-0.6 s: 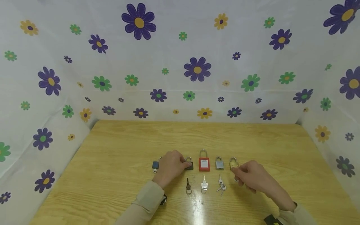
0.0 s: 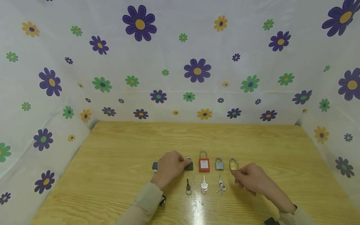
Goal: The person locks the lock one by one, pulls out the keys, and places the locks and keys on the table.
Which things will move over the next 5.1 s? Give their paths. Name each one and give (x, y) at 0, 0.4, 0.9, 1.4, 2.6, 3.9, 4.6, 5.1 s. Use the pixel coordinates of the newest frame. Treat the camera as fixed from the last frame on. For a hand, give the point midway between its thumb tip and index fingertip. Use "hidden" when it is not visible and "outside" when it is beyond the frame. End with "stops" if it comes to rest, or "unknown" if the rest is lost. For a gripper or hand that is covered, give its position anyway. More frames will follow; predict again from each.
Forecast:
small blue padlock: hidden (172, 167) (172, 166) (172, 165) (180, 161) (201, 181) (203, 179) (203, 178)
left hand: (181, 161) (166, 157) (168, 166) (168, 168) (176, 160) (196, 179) (197, 178) (196, 176)
right hand: (225, 174) (225, 175) (226, 177) (227, 179) (223, 174) (202, 177) (198, 172) (201, 168)

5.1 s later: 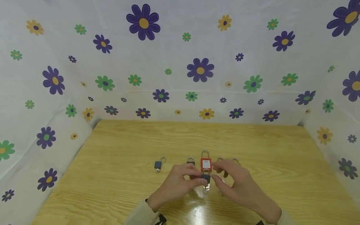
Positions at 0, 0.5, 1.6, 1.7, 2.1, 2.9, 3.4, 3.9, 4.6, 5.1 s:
small blue padlock: (206, 178) (204, 178) (208, 185) (209, 185) (210, 186) (203, 173) (204, 173) (203, 174) (204, 175) (195, 166)
left hand: (199, 176) (196, 175) (200, 180) (201, 181) (203, 181) (196, 170) (198, 169) (197, 171) (198, 171) (189, 163)
right hand: (204, 168) (200, 172) (201, 178) (202, 179) (205, 181) (201, 176) (198, 179) (197, 181) (201, 184) (197, 182)

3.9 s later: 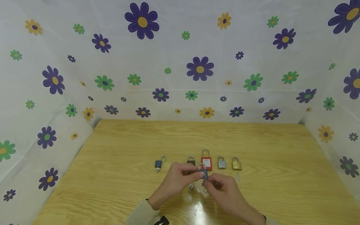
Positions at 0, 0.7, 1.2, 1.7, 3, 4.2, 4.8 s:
small blue padlock: (203, 173) (204, 174) (195, 165) (180, 164) (167, 161) (175, 164) (178, 165)
small keys on a ring: (205, 181) (208, 181) (203, 182) hidden hidden (176, 184) (176, 184)
left hand: (197, 170) (198, 170) (189, 163) (175, 161) (164, 159) (171, 161) (174, 161)

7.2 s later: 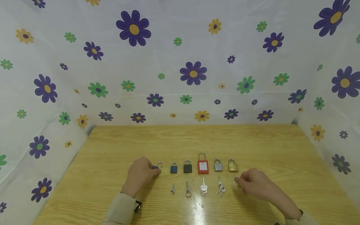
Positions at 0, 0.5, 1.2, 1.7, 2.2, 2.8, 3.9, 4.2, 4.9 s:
small blue padlock: (155, 167) (156, 167) (174, 164) (189, 179) (198, 186) (200, 186) (200, 185) (198, 182) (200, 184)
small keys on a ring: hidden (156, 176) (173, 173) (189, 188) (196, 196) (199, 196) stops
left hand: (153, 171) (154, 169) (170, 163) (185, 177) (192, 184) (194, 184) (194, 183) stops
right hand: (227, 180) (227, 181) (214, 181) (205, 180) (198, 179) (200, 175) (194, 175) (194, 174) (194, 179)

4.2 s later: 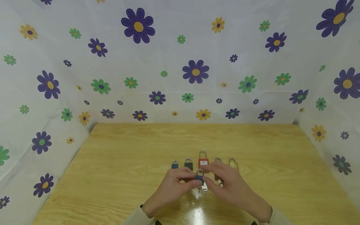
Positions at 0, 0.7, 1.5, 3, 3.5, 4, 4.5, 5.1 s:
small blue padlock: (199, 179) (201, 181) (202, 183) (202, 186) (199, 180) (198, 176) (199, 177) (200, 179)
right hand: (195, 170) (195, 175) (196, 177) (196, 180) (195, 176) (195, 183) (193, 183) (197, 186)

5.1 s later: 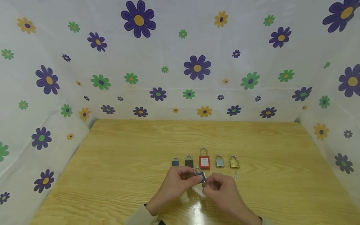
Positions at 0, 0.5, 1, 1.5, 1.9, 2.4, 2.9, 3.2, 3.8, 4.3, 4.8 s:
small blue padlock: (201, 176) (201, 174) (189, 162) (171, 159) (160, 161) (154, 162) (152, 163) (153, 162) (161, 164) (165, 164) (164, 164)
small keys on a ring: (204, 185) (204, 184) (203, 183) (202, 183) (190, 184) (169, 181) (162, 183) stops
left hand: (195, 173) (195, 170) (185, 160) (168, 158) (158, 158) (151, 159) (150, 159) (151, 159) (157, 160) stops
right hand: (198, 184) (199, 180) (200, 182) (196, 182) (187, 182) (167, 181) (159, 181) (159, 182) (176, 170) (200, 165) (209, 164)

